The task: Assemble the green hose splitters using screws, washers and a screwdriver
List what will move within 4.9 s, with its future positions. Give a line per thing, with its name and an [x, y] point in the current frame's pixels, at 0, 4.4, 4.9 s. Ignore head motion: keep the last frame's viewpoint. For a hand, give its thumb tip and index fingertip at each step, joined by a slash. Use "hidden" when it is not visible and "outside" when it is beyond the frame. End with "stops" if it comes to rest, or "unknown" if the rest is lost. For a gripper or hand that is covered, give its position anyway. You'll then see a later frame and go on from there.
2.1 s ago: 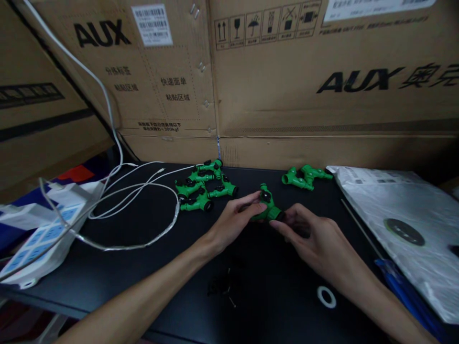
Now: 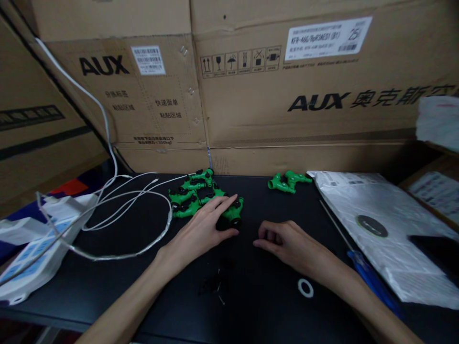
green hose splitter with black fittings: [232, 211] [219, 199] [219, 199]
green hose splitter body: [281, 184] [282, 187] [274, 223]
black smartphone: [439, 256] hidden outside
left hand: [237, 232]/[238, 196] [279, 195]/[285, 183] [269, 227]/[270, 220]

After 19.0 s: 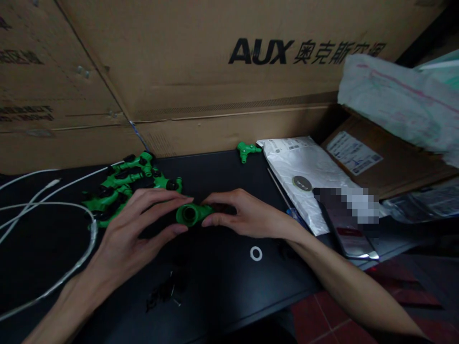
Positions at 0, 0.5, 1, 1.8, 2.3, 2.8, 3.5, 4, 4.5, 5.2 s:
green hose splitter body: [193, 214] [200, 222] [207, 214] [203, 220] [206, 219] [215, 231] [216, 225] [213, 234] [210, 236] [209, 238]
left hand: [184, 223]/[192, 202] [198, 241]/[194, 214] [197, 238]/[201, 210] [202, 243]/[205, 218] [203, 243]/[206, 215] [195, 239]/[216, 236] [193, 241]/[208, 233] [196, 255]/[203, 239] [192, 246]/[199, 238] [193, 245]/[199, 234]
right hand: [200, 227]/[199, 222] [197, 232]/[191, 224] [204, 226]/[197, 222] [223, 201]/[224, 204] unknown

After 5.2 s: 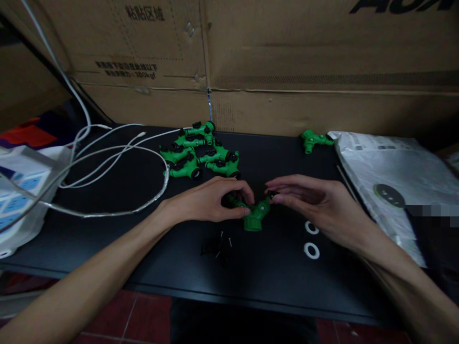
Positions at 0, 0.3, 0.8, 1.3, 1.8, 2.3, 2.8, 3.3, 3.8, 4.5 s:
small black valve handle: [270, 194] [260, 207] [260, 206] [260, 207] [263, 207] [261, 204] stops
left hand: [249, 213]/[255, 205] [249, 213]/[255, 205] [250, 214]/[256, 206] [250, 213]/[256, 207] [249, 214]/[259, 205] [264, 217]/[279, 198] [265, 221]/[280, 205] [265, 219]/[277, 206] stops
right hand: [272, 200]/[266, 189] [267, 211]/[259, 210] [273, 210]/[260, 213] [271, 205]/[261, 212] [269, 213]/[262, 201] [262, 270]/[231, 259] [261, 276]/[228, 259] [262, 268]/[230, 254] [272, 274]/[237, 253] [283, 265]/[251, 252]

